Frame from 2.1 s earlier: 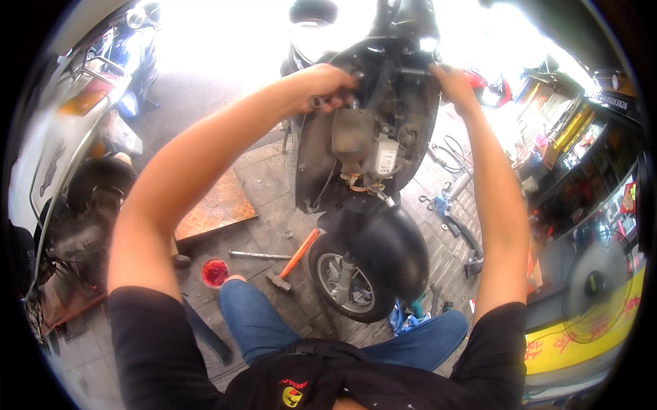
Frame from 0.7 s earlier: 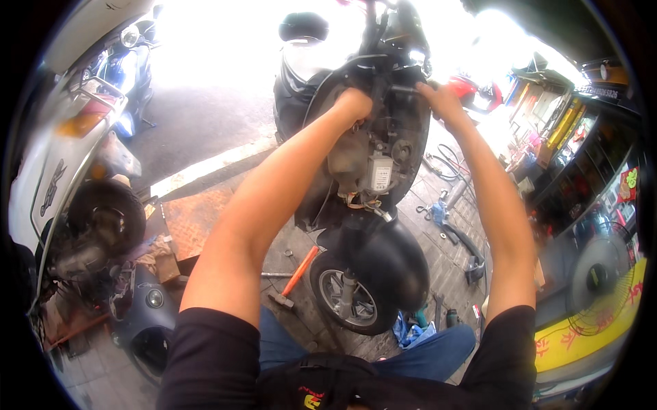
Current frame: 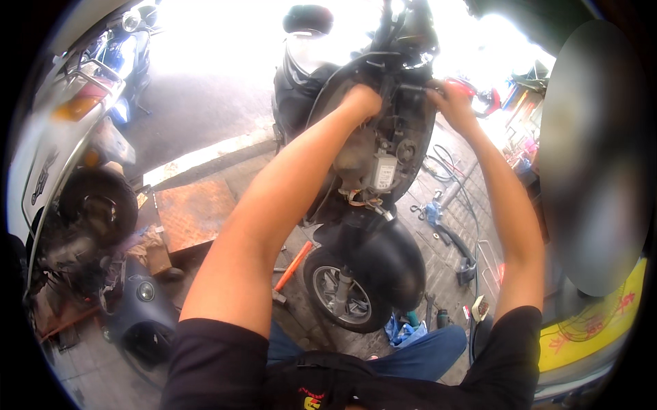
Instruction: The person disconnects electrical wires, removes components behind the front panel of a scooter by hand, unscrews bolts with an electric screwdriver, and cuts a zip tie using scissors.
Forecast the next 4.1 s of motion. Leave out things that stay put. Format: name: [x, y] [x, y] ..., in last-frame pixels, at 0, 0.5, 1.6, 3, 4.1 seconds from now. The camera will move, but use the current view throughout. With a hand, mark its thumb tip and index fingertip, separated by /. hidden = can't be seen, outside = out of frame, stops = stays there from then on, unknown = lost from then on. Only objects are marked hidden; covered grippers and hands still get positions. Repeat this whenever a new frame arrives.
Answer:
teal cordless impact driver: [413, 318] [413, 318] [402, 297] [542, 174] [550, 177]
blue cloth rag: [404, 331] [404, 331] [404, 331] [454, 205] [438, 206]
right hand: [426, 91]/[432, 87] [429, 87]/[433, 94] [413, 304]/[415, 299] [460, 136]/[457, 128] [465, 129]/[463, 120]

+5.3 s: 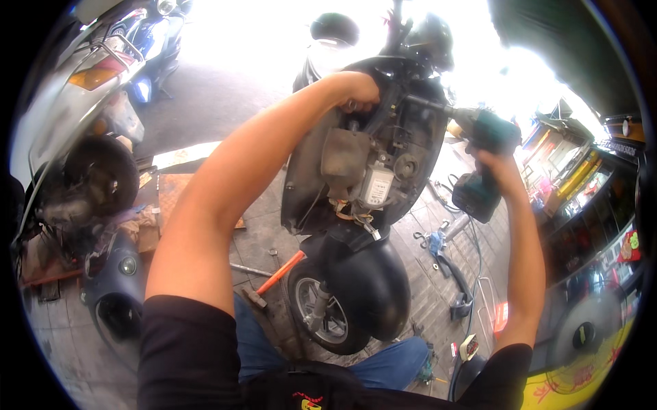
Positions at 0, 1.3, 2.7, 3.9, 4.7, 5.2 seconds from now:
teal cordless impact driver: [489, 139] [481, 141] [525, 181] [525, 168] [526, 156] [529, 154]
long metal socket: [421, 101] [430, 99] [398, 92] hidden [378, 85] [378, 86]
left hand: [380, 97]/[375, 108] [368, 112]/[365, 109] [388, 110]/[371, 86] [371, 94]/[364, 88] stops
right hand: [475, 149]/[473, 142] [476, 150]/[474, 147] [461, 156]/[458, 148] [464, 142]/[458, 140] [466, 141]/[464, 121] [467, 141]/[465, 119]

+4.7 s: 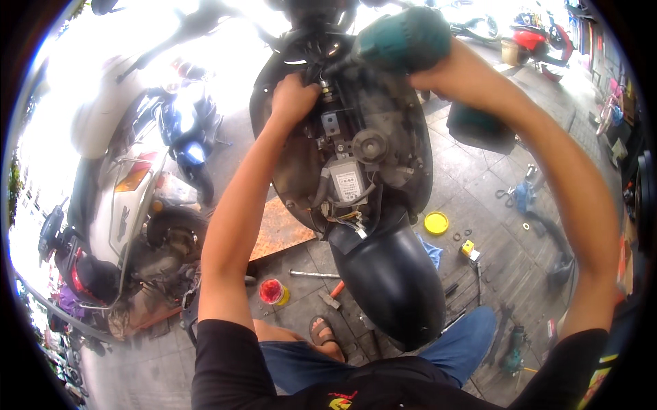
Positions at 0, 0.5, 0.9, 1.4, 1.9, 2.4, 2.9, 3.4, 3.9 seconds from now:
teal cordless impact driver: [419, 51] [407, 47] [414, 49] [475, 59] [464, 127] [505, 206] [460, 287] [448, 332] [448, 332]
long metal socket: [339, 66] [341, 66] [340, 65] [347, 61] [326, 75] [437, 164] [482, 215] stops
left hand: [316, 86]/[310, 79] [317, 85]/[310, 80] [318, 85]/[310, 82] [329, 81]/[317, 76] [331, 81]/[314, 73] [316, 75]/[292, 80] [307, 60]/[305, 74] [306, 64]/[306, 81] [281, 73]/[277, 70]
right hand: [414, 77]/[407, 53] [418, 78]/[405, 50] [418, 74]/[406, 52] [417, 81]/[416, 70] [425, 130]/[423, 113] [486, 209]/[483, 200] [454, 301]/[462, 292] [423, 134]/[422, 122] [317, 59]/[334, 53]

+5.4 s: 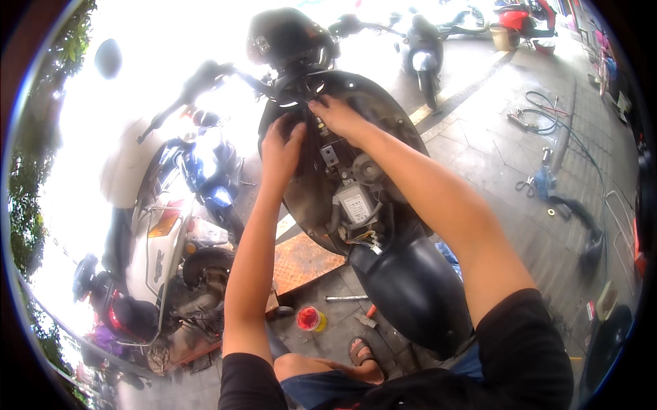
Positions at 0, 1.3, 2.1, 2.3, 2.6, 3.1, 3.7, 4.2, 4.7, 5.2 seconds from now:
slim metal wrench: hidden hidden [297, 144] [280, 154] [250, 286] hidden hidden hidden hidden hidden
dusty brown box-shaped component: [308, 198] [308, 198] [308, 198] [308, 198] [308, 198] [308, 198] [308, 194] [308, 194] [312, 193] [317, 183]
left hand: [298, 122]/[294, 120] [305, 118]/[305, 114] [285, 153]/[290, 161] [267, 167]/[274, 174] [251, 308]/[255, 308] [295, 342]/[292, 342] [312, 197]/[308, 187] [313, 197]/[295, 185] [289, 177]/[321, 173] [306, 130]/[325, 138]
right hand: [312, 102]/[318, 100] [337, 60]/[337, 67] [401, 217]/[399, 211] [401, 232]/[398, 226] [448, 228]/[445, 223] [419, 222]/[417, 217] [427, 228]/[426, 221] [323, 165]/[315, 155] [327, 163]/[326, 154] [325, 154]/[322, 143]

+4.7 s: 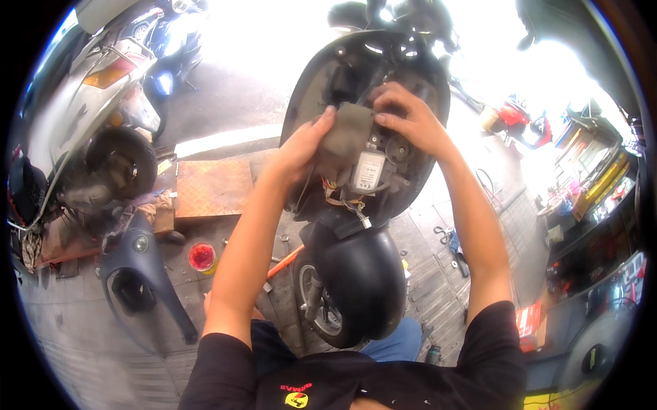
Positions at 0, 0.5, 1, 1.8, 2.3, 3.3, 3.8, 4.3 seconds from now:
dusty brown box-shaped component: [345, 135] [345, 128] [341, 126] [321, 123] [322, 146] [354, 153] hidden hidden
left hand: [329, 103]/[348, 121] [367, 75]/[368, 94] [364, 83]/[357, 81] [324, 150]/[290, 106] [223, 225]/[219, 217] [270, 195]/[275, 193] [210, 203]/[214, 205] [215, 237]/[212, 222]
right hand: [379, 120]/[380, 111] [376, 110]/[376, 99] [368, 106]/[370, 97] [358, 94]/[361, 88] [372, 89]/[379, 88] [402, 76]/[403, 81] unknown

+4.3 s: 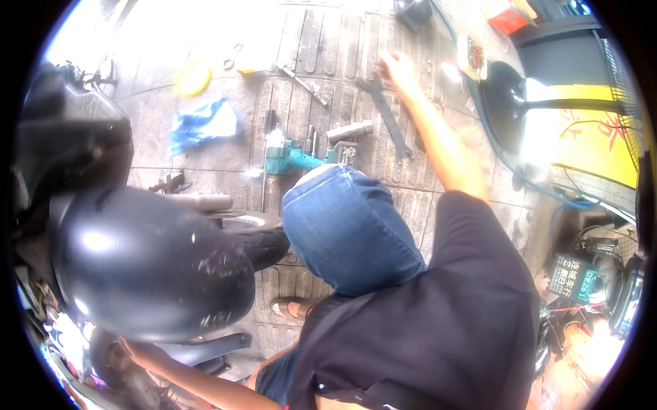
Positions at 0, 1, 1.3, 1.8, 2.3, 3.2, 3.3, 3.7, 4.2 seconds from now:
left hand: [129, 332]/[119, 326] [135, 327]/[129, 319] [139, 323]/[137, 316] unknown
right hand: [379, 58]/[378, 58] [333, 98]/[335, 95] [309, 83]/[312, 81] [315, 53]/[316, 44] [169, 19]/[183, 8] [320, 10]/[321, 1] [312, 9]/outside outside outside

